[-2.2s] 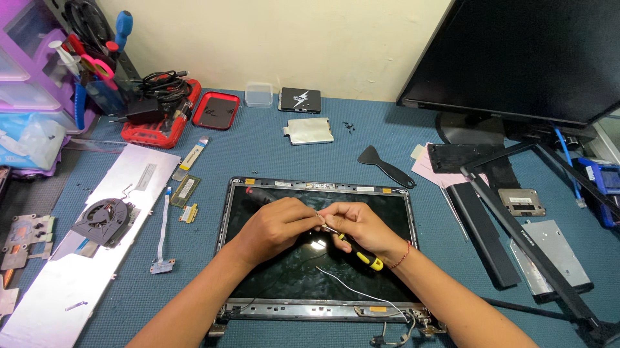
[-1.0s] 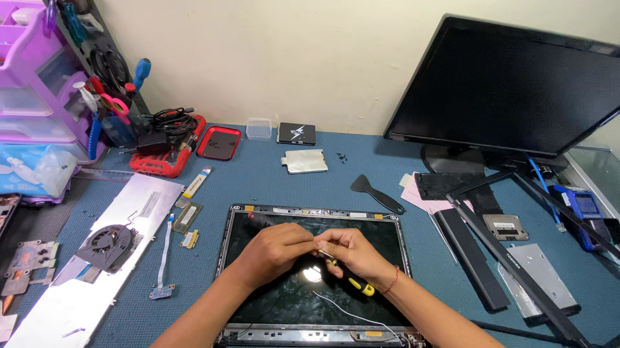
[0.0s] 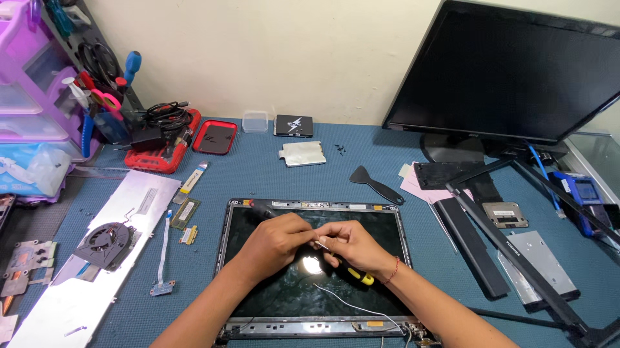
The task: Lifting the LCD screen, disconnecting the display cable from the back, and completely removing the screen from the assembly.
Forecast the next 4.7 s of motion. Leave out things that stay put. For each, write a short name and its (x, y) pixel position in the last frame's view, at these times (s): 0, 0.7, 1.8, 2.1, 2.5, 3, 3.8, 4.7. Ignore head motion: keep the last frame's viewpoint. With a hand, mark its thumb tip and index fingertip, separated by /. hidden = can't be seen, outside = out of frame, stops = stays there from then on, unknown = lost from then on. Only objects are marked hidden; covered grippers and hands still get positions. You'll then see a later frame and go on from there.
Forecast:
yellow and black screwdriver: (350, 268) (347, 267) (348, 271) (348, 271) (347, 269) (386, 228) (419, 241) (422, 255)
red and black screwdriver: (265, 212) (262, 215) (260, 222) (259, 222) (251, 225) (221, 222) (224, 215) (338, 220)
left hand: (309, 232)/(312, 241) (310, 236)/(310, 241) (308, 242)/(309, 245) (309, 240)/(305, 247) (310, 233)/(315, 233) (285, 211)/(286, 210) (284, 208)/(287, 212) (309, 243)/(299, 242)
right hand: (319, 240)/(309, 240) (319, 242)/(306, 239) (318, 249)/(312, 223) (319, 245)/(312, 224) (323, 242)/(308, 225) (382, 178)/(373, 196) (404, 214)/(417, 220) (353, 225)/(333, 217)

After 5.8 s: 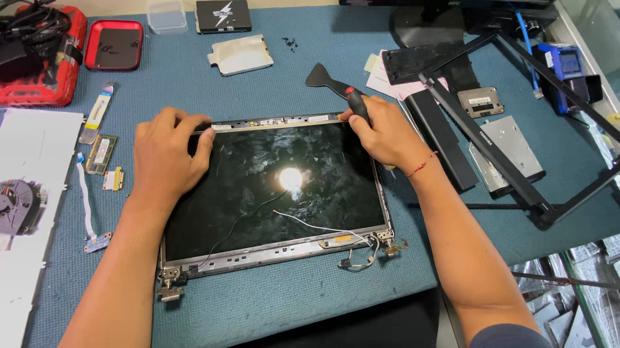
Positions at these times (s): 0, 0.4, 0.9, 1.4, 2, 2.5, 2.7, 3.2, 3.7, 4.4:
red and black screwdriver: (360, 110) (345, 104) (378, 101) (358, 115) (352, 105) (379, 100) (385, 98) (390, 98) (391, 94) (385, 82)
left hand: (211, 127)/(205, 121) (207, 121)/(207, 119) (234, 138)/(228, 128) (240, 136)/(224, 127) (265, 133)/(257, 111) (346, 146)/(335, 111) (348, 135)/(331, 114) (338, 118)/(330, 119) (329, 117)/(333, 108) (164, 112)/(157, 93)
right hand: (352, 118)/(347, 118) (341, 115)/(344, 121) (364, 112)/(364, 118) (345, 126)/(343, 124) (338, 121)/(343, 119) (372, 109)/(370, 122) (371, 111)/(368, 121) (363, 116)/(373, 118) (364, 114)/(377, 107) (353, 110)/(374, 100)

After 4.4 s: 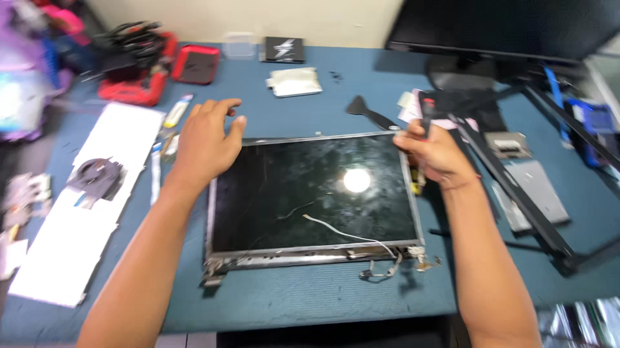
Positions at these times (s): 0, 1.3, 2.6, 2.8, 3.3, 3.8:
LCD screen panel: (314, 193) (317, 172) (325, 148) (326, 149) (337, 165) (335, 204)
red and black screwdriver: (426, 122) (444, 133) (474, 133) (473, 128) (506, 151) (533, 185)
left hand: (242, 120)/(239, 105) (219, 135)/(225, 119) (215, 139)/(216, 107) (216, 138)/(227, 113) (202, 140)/(219, 115) (180, 163)/(192, 140)
right hand: (394, 141)/(414, 136) (420, 133)/(440, 131) (459, 114)/(464, 126) (433, 143)/(470, 138) (453, 150)/(491, 170) (461, 182)/(508, 208)

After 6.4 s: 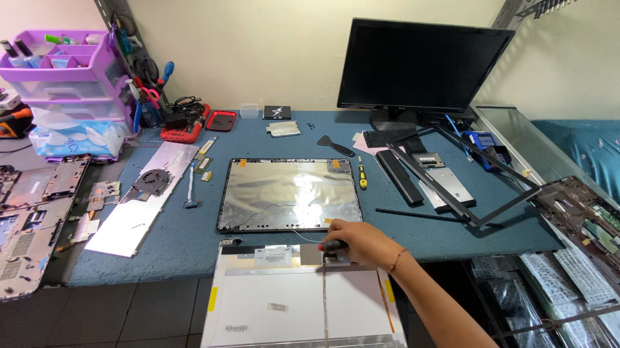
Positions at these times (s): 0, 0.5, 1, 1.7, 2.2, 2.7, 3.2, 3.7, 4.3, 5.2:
LCD screen panel: (302, 298) (301, 297) (304, 296) (307, 265) stops
red and black screwdriver: (335, 246) (335, 240) (333, 247) (330, 216) (333, 222) (333, 312) (327, 322) (342, 315) (334, 224) (326, 223)
thin display cable: (325, 285) (325, 285) (325, 285) (325, 285) (325, 285) (324, 255) stops
right hand: (344, 248)/(327, 248) (330, 253)/(334, 249) (338, 253)/(337, 255) (334, 222)/(332, 226) (343, 225)/(331, 216) (329, 329)/(322, 301) (322, 310)/(325, 313) (322, 327)/(326, 298) (337, 226)/(333, 224) (341, 227)/(332, 221)

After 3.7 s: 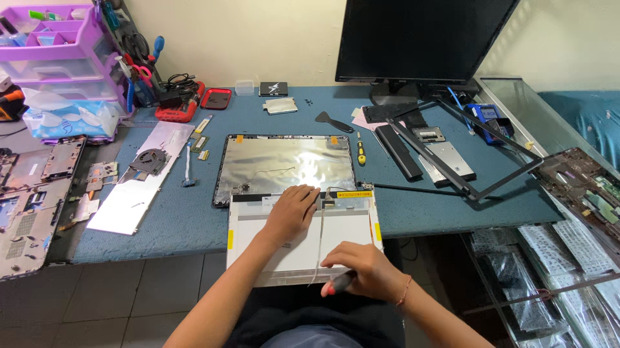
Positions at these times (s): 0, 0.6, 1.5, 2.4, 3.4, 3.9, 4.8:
LCD screen panel: (305, 237) (307, 237) (307, 237) (307, 238) (306, 239) (313, 238) (323, 223)
red and black screwdriver: (342, 282) (334, 198) (327, 198) (327, 190) (403, 247) (407, 247) (424, 209)
thin display cable: (322, 230) (324, 232) (326, 231) (331, 227) (315, 218) (312, 190) hidden
left hand: (315, 206)/(319, 190) (317, 205)/(320, 190) (315, 207)/(320, 190) (317, 208)/(319, 197) (317, 207)/(321, 191) (312, 206)/(313, 181) (239, 242)/(240, 228)
right hand: (322, 294)/(326, 267) (337, 200)/(333, 199) (342, 201)/(332, 196) (334, 194)/(331, 192) (385, 239)/(396, 266) (388, 242)/(385, 253) (403, 205)/(405, 187)

